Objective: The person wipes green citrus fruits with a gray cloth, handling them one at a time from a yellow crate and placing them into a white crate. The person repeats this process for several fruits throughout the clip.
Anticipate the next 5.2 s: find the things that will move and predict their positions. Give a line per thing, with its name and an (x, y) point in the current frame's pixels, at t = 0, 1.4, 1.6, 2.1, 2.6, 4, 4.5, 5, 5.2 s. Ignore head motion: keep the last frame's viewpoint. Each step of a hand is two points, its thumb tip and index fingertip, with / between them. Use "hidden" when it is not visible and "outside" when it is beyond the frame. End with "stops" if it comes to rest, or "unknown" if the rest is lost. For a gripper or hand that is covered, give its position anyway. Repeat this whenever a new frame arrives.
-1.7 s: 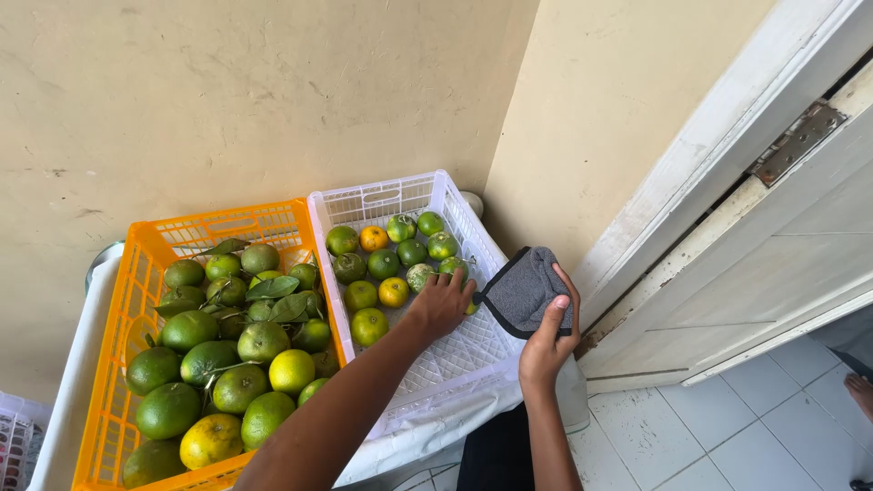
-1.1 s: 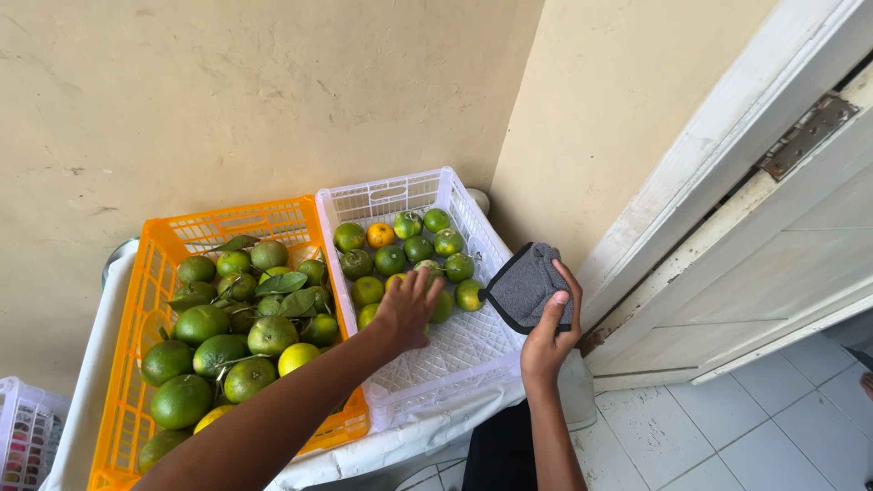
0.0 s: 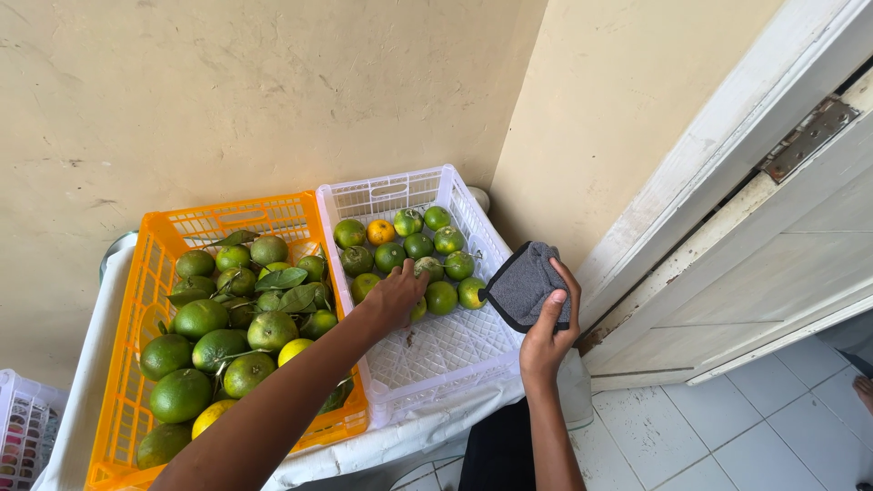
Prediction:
gray cloth: (524, 286) (502, 293) (500, 291) (498, 288) (498, 291) (326, 270) (315, 272) (368, 347) (354, 317)
pale green citrus fruit: (271, 331) (271, 331) (271, 331) (271, 331) (271, 331) (316, 297) (298, 291) (354, 315) (321, 291)
left hand: (402, 322)/(419, 279) (271, 248)/(258, 240) (277, 243)/(265, 238) (283, 247)/(278, 234) (293, 259)/(285, 240) (321, 316)/(295, 273) (297, 318)/(274, 264) (335, 343)/(351, 303) (314, 318)/(291, 259)
right hand: (564, 292)/(556, 262) (523, 292)/(521, 268) (519, 290)/(515, 267) (516, 289)/(511, 266) (518, 289)/(511, 267) (327, 287)/(330, 267) (315, 272)/(298, 276) (359, 283)/(348, 297) (349, 300)/(384, 300)

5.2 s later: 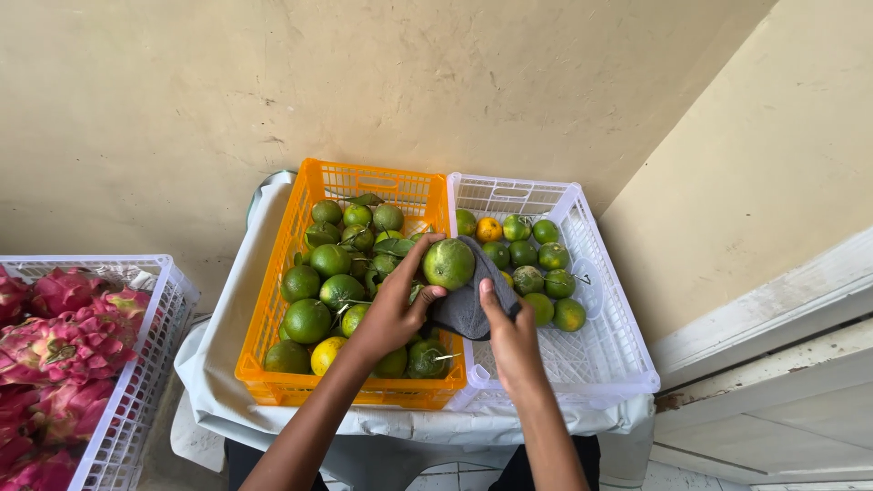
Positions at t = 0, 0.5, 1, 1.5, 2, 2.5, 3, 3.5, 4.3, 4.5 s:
gray cloth: (471, 297) (465, 271) (477, 281) (485, 339) (455, 278) (464, 292) (450, 279) (441, 279) (482, 323) (459, 273)
pale green citrus fruit: (449, 265) (445, 283) (458, 287) (467, 291) (435, 290) (438, 293) (438, 302) (435, 315) (465, 297) (439, 286)
left hand: (444, 287)/(441, 229) (445, 307)/(441, 248) (452, 311)/(458, 268) (462, 317)/(460, 270) (454, 307)/(446, 250) (461, 319)/(442, 272) (454, 295)/(436, 280) (455, 284)/(442, 338) (467, 325)/(475, 270) (457, 303)/(451, 255)
right hand: (479, 280)/(497, 291) (464, 282)/(456, 247) (478, 265)/(496, 267) (476, 277)/(469, 288) (450, 312)/(443, 270) (460, 295)/(456, 285) (452, 291)/(438, 264) (440, 312)/(427, 284) (484, 264)/(480, 275) (459, 307)/(445, 272)

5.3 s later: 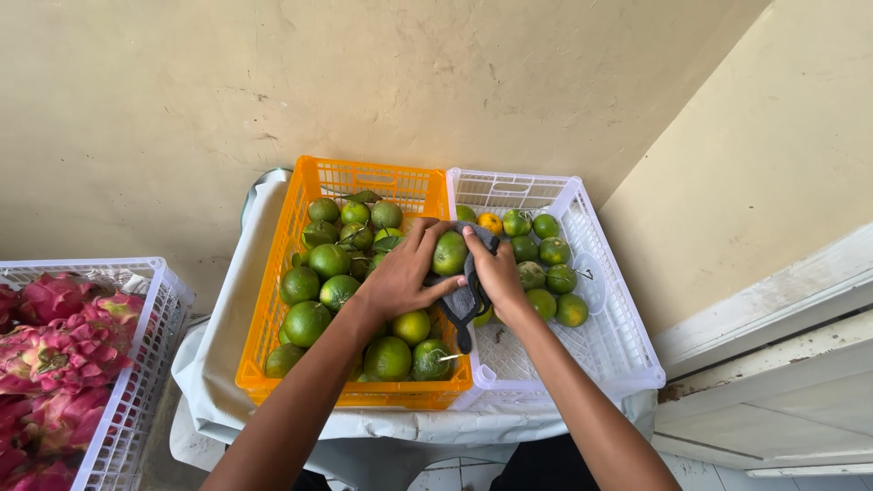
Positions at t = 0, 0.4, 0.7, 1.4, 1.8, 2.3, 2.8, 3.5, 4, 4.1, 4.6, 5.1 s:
gray cloth: (467, 286) (430, 251) (450, 245) (458, 239) (461, 241) (460, 241) (450, 231) (451, 230) (455, 227) (469, 243) (469, 268) (464, 225)
pale green citrus fruit: (449, 254) (412, 228) (429, 242) (439, 244) (440, 237) (441, 251) (436, 244) (435, 236) (439, 235) (451, 240) (454, 240) (442, 225)
left hand: (466, 280)/(455, 223) (397, 208)/(394, 209) (438, 250)/(433, 222) (446, 269)/(436, 211) (450, 263)/(441, 205) (454, 274)/(446, 220) (420, 224)/(441, 225) (419, 231)/(440, 229) (438, 241)/(443, 218) (453, 259)/(449, 218) (455, 260)/(450, 219) (454, 255)/(437, 198)
right hand: (450, 221)/(464, 242) (433, 257)/(429, 221) (448, 252)/(446, 212) (458, 249)/(459, 212) (452, 246)/(446, 231) (454, 248)/(451, 229) (454, 247)/(449, 203) (451, 251)/(451, 204) (458, 249)/(447, 208) (473, 239)/(469, 203) (478, 225)/(467, 240) (460, 239)/(457, 209)

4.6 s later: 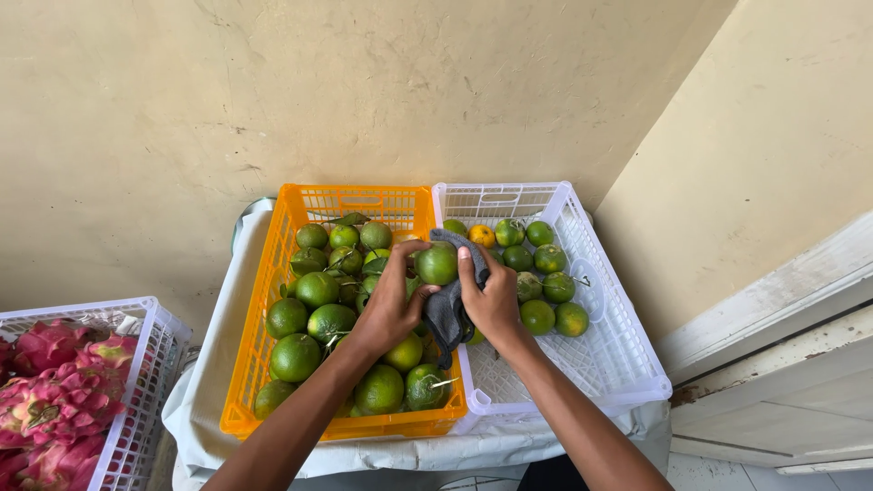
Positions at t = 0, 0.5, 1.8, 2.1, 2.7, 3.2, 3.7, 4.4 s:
gray cloth: (454, 291) (443, 248) (443, 266) (422, 247) (422, 245) (411, 248) (413, 251) (448, 273)
pale green citrus fruit: (436, 263) (421, 249) (421, 253) (418, 258) (410, 270) hidden hidden (430, 264)
left hand: (439, 284)/(429, 242) (436, 279)/(415, 222) (421, 271)/(412, 224) (402, 254)/(423, 260) (420, 259)/(427, 248) (401, 255)/(424, 272) (403, 254)/(417, 261) (426, 280)/(435, 261)
right hand: (459, 245)/(451, 261) (441, 263)/(433, 233) (450, 258)/(445, 229) (429, 284)/(410, 253) (425, 284)/(408, 246) (417, 293)/(389, 262) (425, 292)/(391, 264) (462, 269)/(453, 244)

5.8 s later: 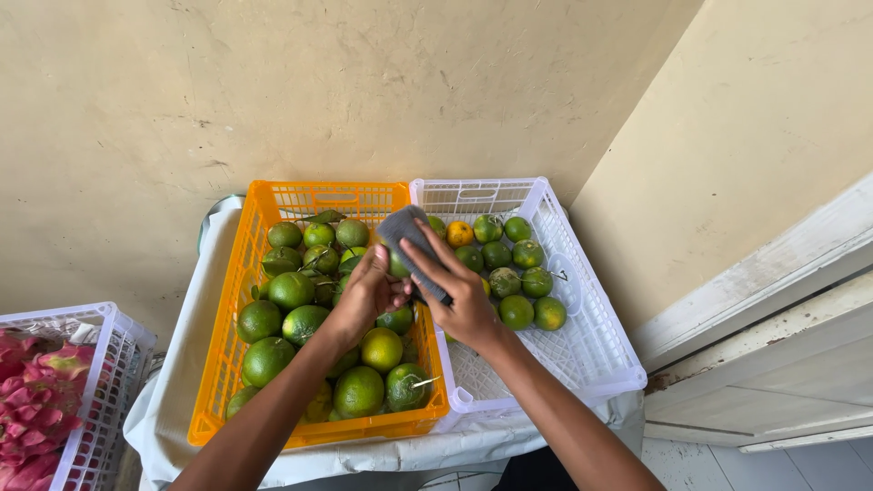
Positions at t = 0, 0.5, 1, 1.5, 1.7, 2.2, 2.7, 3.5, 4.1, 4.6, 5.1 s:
gray cloth: (409, 243) (402, 242) (431, 271) (427, 267) (422, 265) (413, 252) (413, 252) (438, 313) (402, 248) (430, 243) (445, 305)
pale green citrus fruit: (400, 261) (407, 258) (414, 256) (409, 253) (404, 257) (394, 260) (398, 260) (420, 282) (375, 243) (412, 256) (434, 278)
left hand: (381, 244)/(404, 250) (383, 247)/(406, 250) (412, 275)/(420, 232) (421, 274)/(418, 242) (415, 274)/(399, 237) (402, 255)/(395, 231) (381, 246)/(403, 247) (421, 305)/(423, 248) (379, 248)/(375, 230) (409, 271)/(413, 240) (437, 308)/(426, 257)
right hand: (419, 277)/(402, 246) (420, 278)/(392, 256) (439, 248)/(429, 218) (435, 256)/(423, 225) (426, 259)/(412, 228) (416, 273)/(400, 243) (421, 267)/(410, 230) (428, 257)/(417, 245) (403, 287)/(386, 260) (433, 267)/(421, 224) (456, 246)/(443, 258)

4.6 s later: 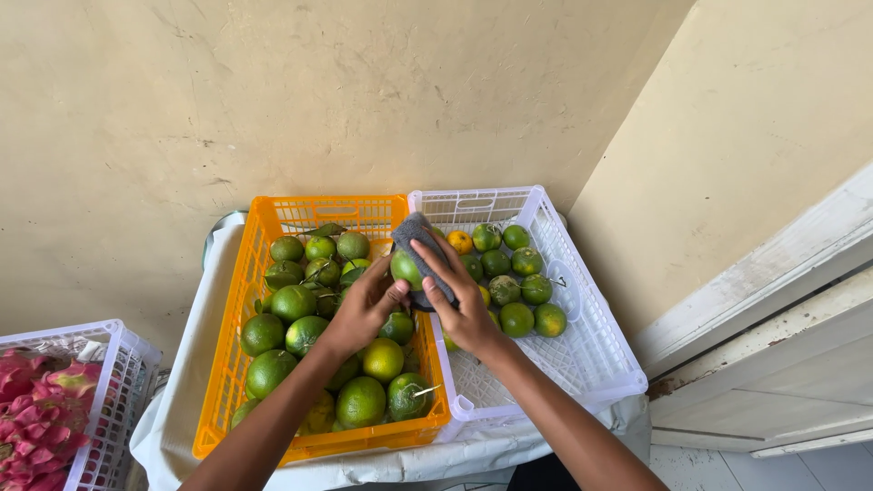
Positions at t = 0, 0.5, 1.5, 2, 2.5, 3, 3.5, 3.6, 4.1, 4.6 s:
gray cloth: (424, 254) (442, 315) (424, 283) (424, 267) (401, 239) (423, 307) (500, 373) (513, 381) (601, 348) (585, 350)
pale green citrus fruit: (408, 267) (430, 288) (414, 280) (411, 277) (418, 283) (426, 288) (471, 330) (482, 338) (473, 374) (458, 373)
left hand: (405, 282)/(409, 252) (433, 317)/(421, 268) (419, 305)/(424, 280) (430, 292)/(403, 255) (371, 256)/(402, 247) (422, 305)/(426, 259) (466, 354)/(470, 299) (476, 361)/(481, 311) (485, 391)/(472, 356) (457, 380)/(460, 360)
right hand: (427, 278)/(414, 236) (451, 256)/(439, 269) (435, 272)/(420, 238) (432, 265)/(417, 235) (397, 290)/(379, 255) (440, 255)/(418, 248) (469, 284)/(489, 339) (482, 290)/(511, 349) (623, 281)/(612, 331) (612, 280)/(587, 312)

